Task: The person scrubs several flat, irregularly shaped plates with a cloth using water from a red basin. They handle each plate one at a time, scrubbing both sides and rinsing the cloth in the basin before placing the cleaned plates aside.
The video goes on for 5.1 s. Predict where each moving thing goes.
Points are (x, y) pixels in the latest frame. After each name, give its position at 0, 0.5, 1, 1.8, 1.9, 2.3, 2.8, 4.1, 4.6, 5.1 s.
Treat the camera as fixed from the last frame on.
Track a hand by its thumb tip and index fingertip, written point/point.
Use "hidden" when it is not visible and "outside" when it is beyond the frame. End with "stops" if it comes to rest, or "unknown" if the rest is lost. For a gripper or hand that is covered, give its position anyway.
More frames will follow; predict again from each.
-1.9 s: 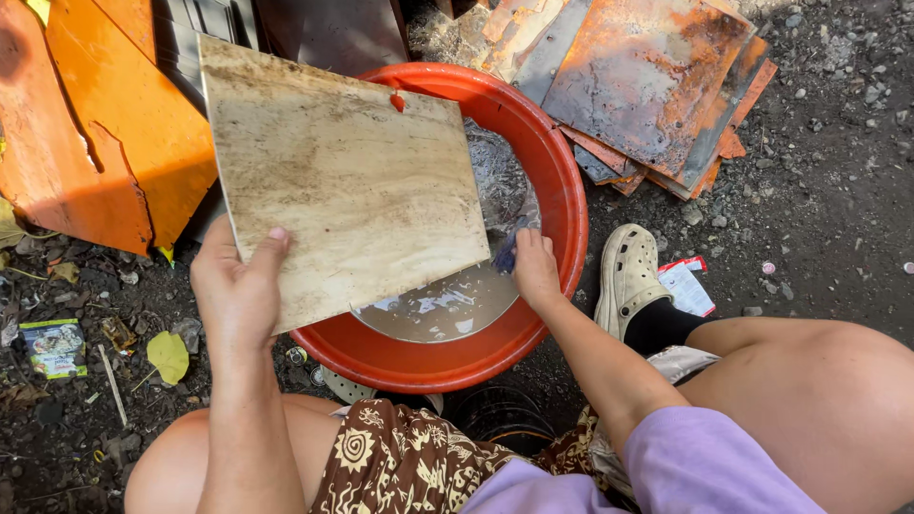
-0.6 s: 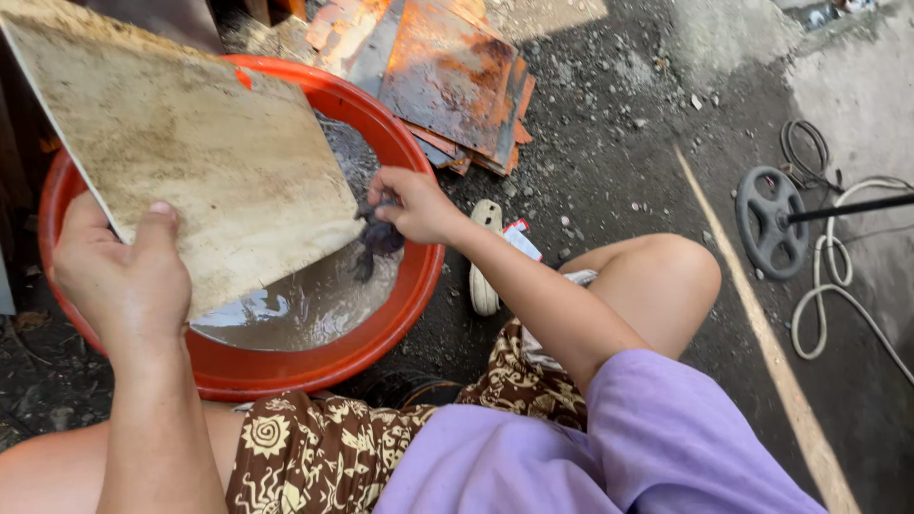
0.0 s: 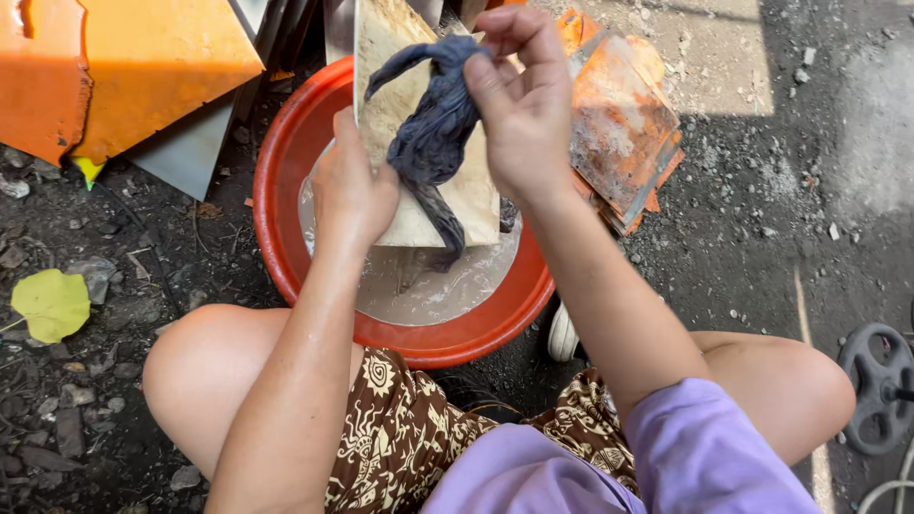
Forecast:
dirty cream flat plate: (426, 143) (406, 143) (410, 164) (449, 173) (450, 181) (437, 187) (453, 157) (436, 172) (394, 150) (398, 149)
dark blue-grey cloth: (436, 128) (451, 160) (498, 186) (555, 95) (575, 66) (448, 156) (421, 149) (493, 210) (477, 252) (454, 299)
left hand: (389, 160)/(361, 114) (369, 195)/(335, 155) (363, 202)/(329, 173) (407, 199)/(379, 166) (408, 202)/(377, 166) (409, 190)/(381, 149) (403, 186)/(377, 152) (389, 214)/(363, 161) (332, 193)/(305, 151) (337, 186)/(315, 150)
right hand: (469, 60)/(485, 26) (450, 96)/(449, 78) (501, 198)/(496, 189) (629, 41)/(607, 18) (665, 9)/outside (483, 126)/(466, 89) (419, 164)/(421, 125) (492, 238)/(494, 215) (454, 276)/(466, 253) (460, 302)/(446, 284)

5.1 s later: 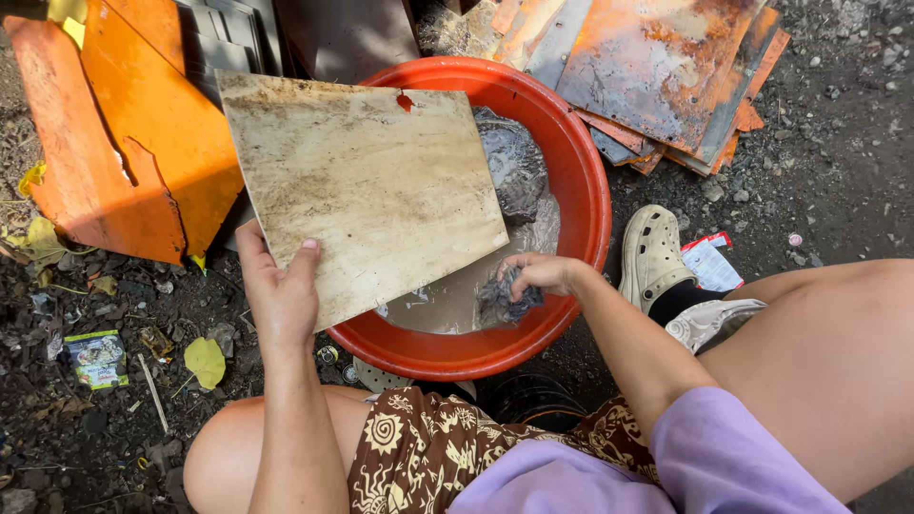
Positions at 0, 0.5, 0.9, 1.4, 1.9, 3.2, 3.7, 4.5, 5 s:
dirty cream flat plate: (360, 186) (370, 196) (371, 191) (380, 162) (403, 184) (405, 142) (423, 127) (444, 108) (397, 189)
dark blue-grey cloth: (506, 297) (319, 235) (482, 190) (414, 226) outside (474, 81) (528, 108) (585, 138) (524, 208)
left hand: (311, 241)/(280, 217) (320, 247)/(287, 232) (337, 261)/(303, 233) (348, 237)/(316, 201) (371, 250)/(333, 206) (311, 187)/(255, 156) (396, 220)/(383, 204) (317, 203)/(275, 178) (331, 217)/(266, 183)
right hand: (512, 299)/(495, 283) (320, 248)/(315, 179) (485, 184)/(488, 161) (416, 241)/(415, 214) outside (426, 23)/(445, 3) unknown

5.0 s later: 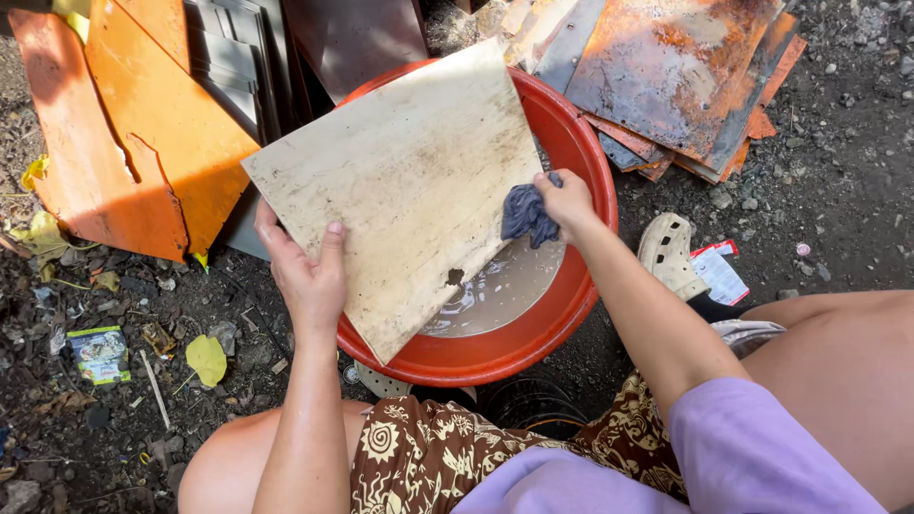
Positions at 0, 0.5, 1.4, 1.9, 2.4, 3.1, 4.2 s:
dirty cream flat plate: (403, 193) (369, 227) (379, 214) (379, 210) (388, 207) (391, 221) (380, 225)
dark blue-grey cloth: (530, 213) (561, 226) (489, 238) (450, 124) (440, 200) (495, 248) hidden
left hand: (335, 223)/(271, 187) (294, 238)/(232, 194) (352, 241)/(260, 167) (354, 247)/(261, 182) (362, 250)/(273, 188) (346, 261)/(256, 209) (337, 260)/(238, 213)
right hand: (540, 170)/(543, 173) (538, 259)/(556, 225) (502, 245)/(484, 215) (442, 147)/(459, 113) (418, 218)/(433, 183) (499, 238)/(510, 237) (502, 301)/(494, 278)

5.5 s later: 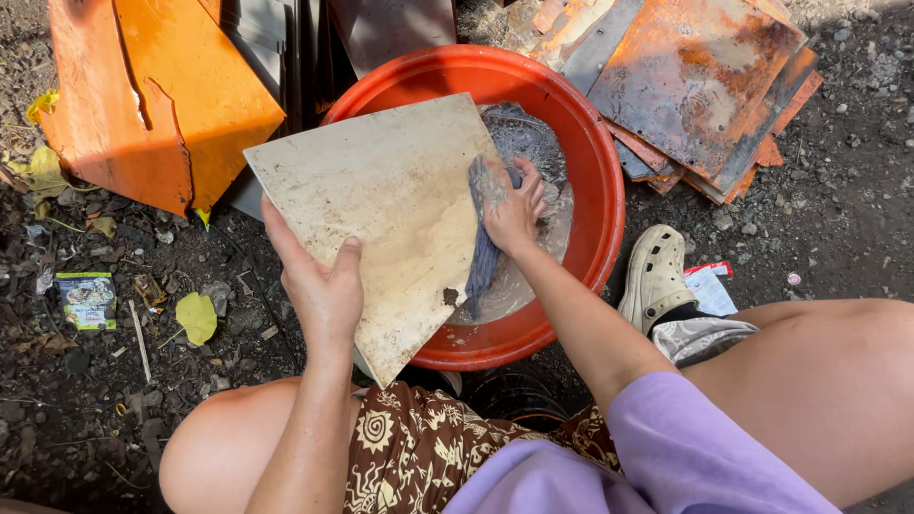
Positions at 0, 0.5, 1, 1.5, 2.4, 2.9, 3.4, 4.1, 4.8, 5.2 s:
dark blue-grey cloth: (487, 221) (524, 171) (476, 117) (407, 217) (497, 157) (444, 149) (368, 138) (449, 155) (483, 185) (491, 224)
left hand: (351, 243)/(264, 195) (352, 231)/(261, 181) (358, 218)/(269, 167) (362, 232)/(276, 177) (352, 205)/(269, 153) (349, 208)/(268, 162) (349, 211)/(267, 166) (352, 232)/(271, 177) (343, 207)/(264, 146) (344, 215)/(265, 155)
right hand: (489, 196)/(493, 164) (552, 106)/(535, 104) (529, 43)/(498, 30) (394, 198)/(383, 167) (492, 52)/(509, 56) unknown

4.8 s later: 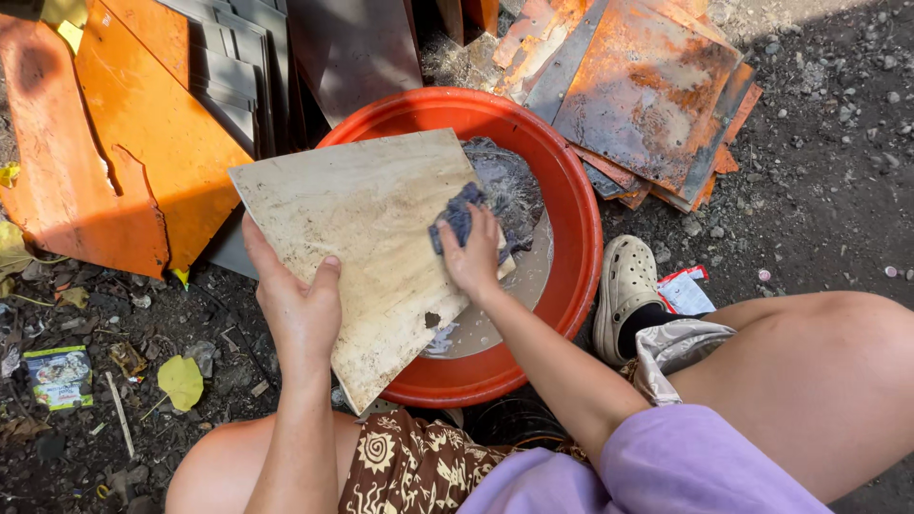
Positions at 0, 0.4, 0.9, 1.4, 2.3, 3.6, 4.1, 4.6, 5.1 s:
dirty cream flat plate: (374, 246) (369, 250) (386, 257) (394, 246) (456, 226) (399, 228) (408, 220) (418, 230) (435, 181)
dark blue-grey cloth: (460, 218) (472, 255) (493, 249) (487, 251) (501, 131) (516, 254) (532, 214) (476, 185) (454, 170)
left hand: (326, 259)/(243, 209) (328, 267)/(245, 218) (349, 278)/(266, 229) (354, 270)/(276, 210) (424, 292)/(387, 230) (360, 214)/(283, 173) (364, 209)/(276, 175) (401, 209)/(302, 170) (443, 222)/(379, 149)
right hand: (440, 219)/(469, 199) (472, 262)/(484, 239) (492, 259)/(499, 245) (485, 252)/(494, 241) (515, 136)/(521, 118) (527, 236)/(513, 237) (535, 182)/(527, 174) (492, 132)/(459, 145) (471, 133)/(436, 141)

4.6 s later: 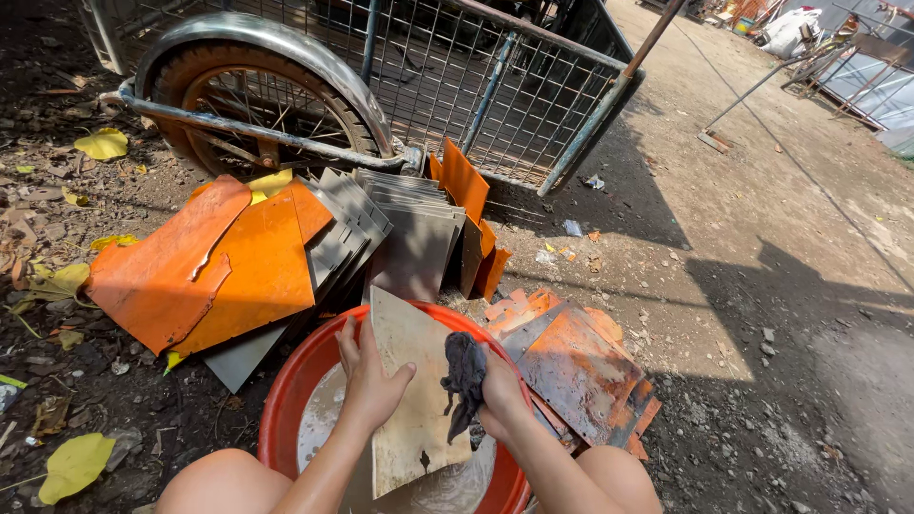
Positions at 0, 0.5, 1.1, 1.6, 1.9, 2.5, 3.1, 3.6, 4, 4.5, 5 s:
dirty cream flat plate: (414, 388) (445, 354) (502, 366) (478, 367) (496, 367) (470, 416) (477, 424) (472, 384) (489, 372) (466, 370) (457, 351)
dark blue-grey cloth: (463, 377) (452, 360) (512, 344) (494, 344) (503, 339) (483, 321) (499, 312) (511, 316) (532, 323) (535, 371) (518, 431)
left hand: (409, 369)/(364, 317) (437, 385)/(422, 320) (494, 396)/(490, 360) (467, 409)/(472, 349) (500, 391)/(501, 331) (501, 368)/(495, 310) (485, 370)/(483, 313) (484, 362)/(484, 307) (471, 370)/(462, 336) (431, 328)/(431, 329) unknown
right hand: (485, 346)/(461, 347) (472, 341)/(448, 338) (531, 332)/(506, 330) (515, 327)/(493, 323) (526, 325)/(504, 317) (511, 313)/(493, 307) (478, 302)/(504, 288) (490, 300)/(520, 280) (524, 295)/(546, 287) (526, 332)/(542, 319) (506, 399)/(517, 396)

